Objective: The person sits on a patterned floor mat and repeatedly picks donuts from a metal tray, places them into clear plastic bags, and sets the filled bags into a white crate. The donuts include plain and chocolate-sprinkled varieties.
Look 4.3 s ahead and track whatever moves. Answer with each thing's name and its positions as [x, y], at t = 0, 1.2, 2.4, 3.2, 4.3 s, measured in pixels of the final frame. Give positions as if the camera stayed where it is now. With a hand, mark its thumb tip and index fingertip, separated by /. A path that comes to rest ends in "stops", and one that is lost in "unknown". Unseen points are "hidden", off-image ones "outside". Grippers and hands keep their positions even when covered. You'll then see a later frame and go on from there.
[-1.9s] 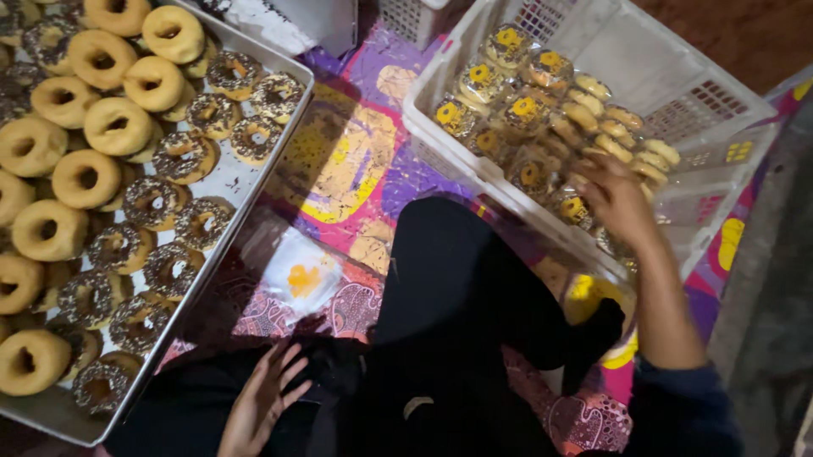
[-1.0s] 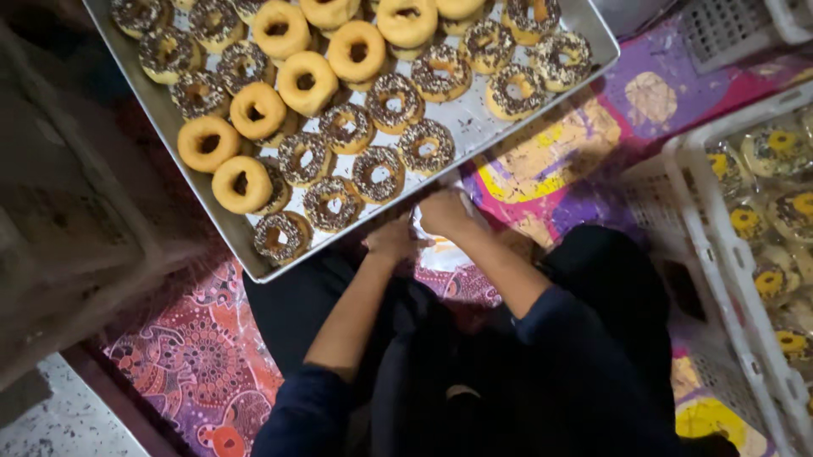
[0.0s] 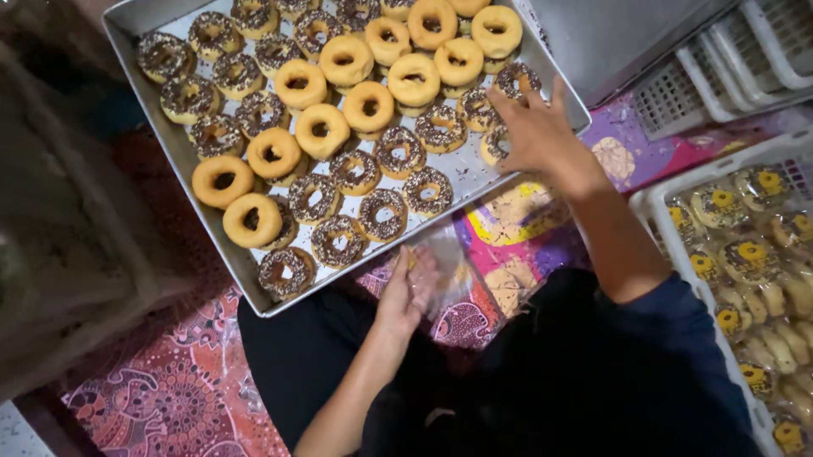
chocolate-sprinkled donut: [499, 145] [521, 341] [320, 348] [505, 240] [505, 240]
clear plastic bag with yellow logo: [426, 269] [520, 336] [322, 352] [505, 240] [505, 240]
left hand: [403, 252]/[420, 251] [496, 330]/[497, 313] [306, 397]/[309, 393] [434, 282]/[412, 246] [381, 263]/[403, 256]
right hand: [500, 174]/[496, 88] [535, 332]/[533, 320] [361, 366]/[362, 361] [449, 245]/[454, 231] [424, 213]/[435, 133]

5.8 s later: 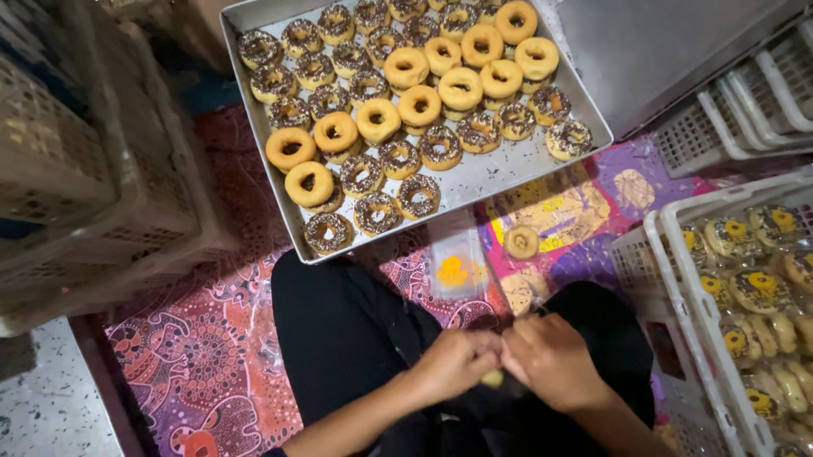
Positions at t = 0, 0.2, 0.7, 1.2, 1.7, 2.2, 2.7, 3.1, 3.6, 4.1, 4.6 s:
chocolate-sprinkled donut: [493, 374] [466, 372] [436, 367] [361, 339] [515, 259] [535, 232] stops
chocolate-sprinkled donut: [418, 197] [418, 197] [418, 197] [418, 197] [418, 197] [418, 197] [418, 197] [422, 197] [497, 237] [479, 269] [504, 320]
clear plastic bag with yellow logo: [493, 368] [473, 360] [436, 364] [360, 338] [512, 259] [535, 232] stops
clear plastic bag with yellow logo: hidden hidden hidden hidden hidden hidden [433, 255] [419, 269] [431, 265] [485, 272] [508, 314]
left hand: [492, 350]/[499, 354] [474, 359]/[481, 361] [419, 318]/[429, 314] [348, 362]/[343, 349] [462, 293]/[462, 267] [455, 274]/[440, 237] [415, 250]/[430, 250] [405, 257]/[429, 256] [415, 250]/[436, 245] [481, 274]/[488, 269] [501, 314]/[506, 297]
right hand: [518, 340]/[521, 332] [564, 308]/[570, 298] [436, 338]/[428, 326] [377, 334]/[385, 330] [512, 256]/[516, 235] [448, 242]/[446, 219] [439, 283]/[429, 262] [415, 220]/[434, 161] [498, 268]/[530, 198] [493, 302]/[553, 254] [530, 303]/[525, 290]

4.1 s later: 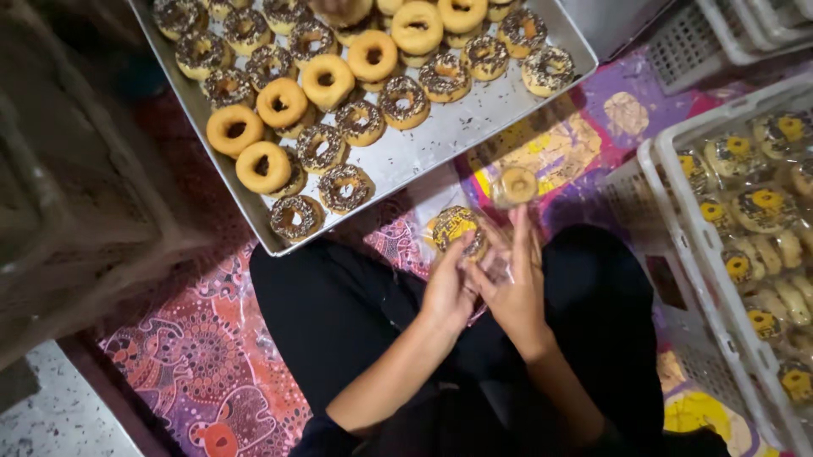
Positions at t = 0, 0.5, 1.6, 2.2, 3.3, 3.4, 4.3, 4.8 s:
chocolate-sprinkled donut: hidden hidden hidden hidden [577, 398] [594, 404] hidden hidden
chocolate-sprinkled donut: [517, 184] [517, 184] [517, 184] [517, 184] [547, 369] [567, 374] [789, 276] outside
chocolate-sprinkled donut: [457, 232] [487, 283] [379, 301] [483, 200] [491, 348] [520, 348] [784, 275] [812, 326]
clear plastic bag with yellow logo: hidden hidden hidden hidden [577, 398] [594, 404] hidden hidden
clear plastic bag with yellow logo: [517, 184] [517, 184] [517, 184] [517, 184] [547, 369] [567, 374] [789, 276] outside
clear plastic bag with yellow logo: [461, 237] [488, 280] [380, 300] [487, 198] [516, 352] [543, 352] [794, 276] outside
left hand: [459, 238]/[467, 232] [481, 280]/[485, 262] [354, 305]/[354, 297] [466, 217]/[459, 204] [488, 312]/[566, 361] [503, 318]/[587, 368] [446, 298]/[484, 302] [411, 290]/[445, 289]
right hand: [471, 270]/[528, 213] [510, 265]/[504, 252] [400, 279]/[389, 277] [499, 206]/[502, 192] [607, 410]/[546, 277] [635, 391]/[605, 277] outside outside

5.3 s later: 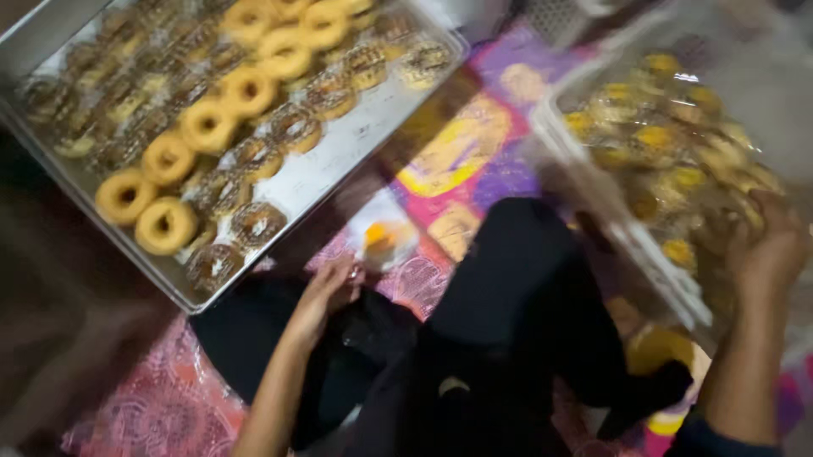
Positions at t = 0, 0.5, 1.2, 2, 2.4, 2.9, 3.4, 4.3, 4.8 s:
chocolate-sprinkled donut: [295, 128] [295, 128] [295, 128] [409, 230] [393, 222] [418, 287] [401, 341] [291, 346] [429, 162]
clear plastic bag with yellow logo: hidden hidden [328, 244] [357, 220] [394, 226] [415, 278] [409, 333] [290, 346] [429, 162]
left hand: [342, 271]/[353, 259] [376, 247]/[351, 220] [314, 228]/[328, 219] [333, 204]/[358, 185] [400, 228]/[401, 212] [413, 273]/[409, 247] [401, 330]/[419, 325] [274, 372]/[275, 367] [367, 229]/[359, 208]
right hand: [723, 226]/[726, 211] [365, 224]/[367, 216] [326, 196]/[317, 165] [415, 258]/[441, 189] [414, 260]/[443, 190] [429, 253]/[420, 239] [455, 294]/[430, 262] [304, 341]/[314, 338] [426, 166]/[433, 156]

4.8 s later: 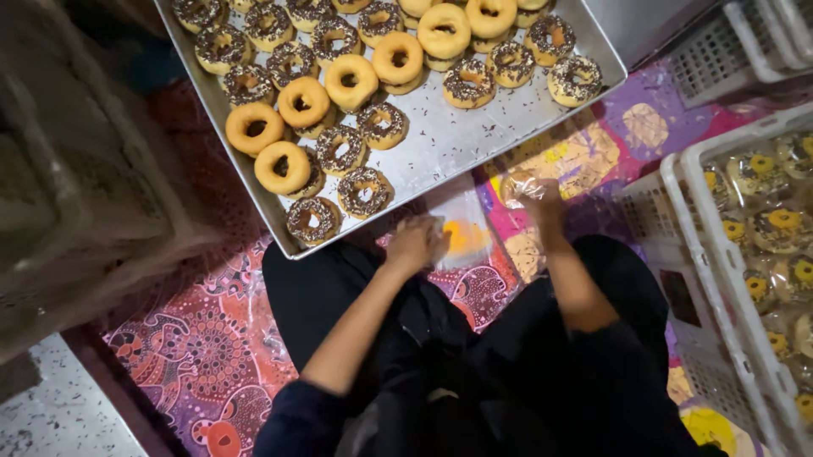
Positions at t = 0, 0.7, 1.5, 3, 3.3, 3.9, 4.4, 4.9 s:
chocolate-sprinkled donut: [469, 84] [469, 84] [514, 163] [492, 330] [497, 375] [438, 347] [357, 312] [527, 194]
clear plastic bag with yellow logo: hidden [441, 232] [440, 239] [498, 322] [512, 367] [439, 346] [357, 312] [528, 194]
left hand: [445, 239]/[443, 216] [440, 234]/[416, 211] [423, 226]/[447, 221] [489, 292]/[498, 285] [496, 338]/[504, 331] [404, 304]/[417, 305] [344, 336]/[342, 323] [447, 239]/[434, 211]
right hand: [516, 192]/[526, 185] [453, 226]/[446, 213] [501, 191]/[554, 104] [531, 293]/[524, 277] [545, 310]/[551, 304] [438, 314]/[426, 307] [377, 312]/[383, 307] [528, 188]/[531, 178]

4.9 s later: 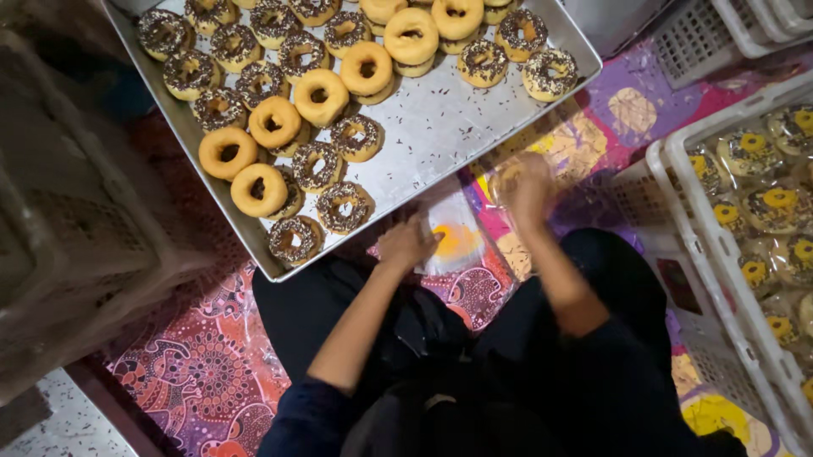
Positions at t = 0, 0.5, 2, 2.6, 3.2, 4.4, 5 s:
chocolate-sprinkled donut: [356, 137] [356, 137] [468, 264] [491, 316] [464, 360] [439, 373] [341, 339]
clear plastic bag with yellow logo: hidden [438, 242] [470, 267] [489, 303] [472, 341] [439, 366] [340, 341]
left hand: [435, 238]/[420, 211] [438, 241]/[416, 218] [468, 263]/[462, 246] [469, 291]/[483, 285] [464, 327]/[470, 322] [408, 343]/[439, 324] [336, 363]/[331, 350]
right hand: [514, 179]/[516, 168] [427, 221]/[435, 223] [489, 298]/[536, 239] [513, 302]/[505, 286] [506, 321]/[504, 307] [430, 374]/[427, 359] [361, 334]/[368, 325]

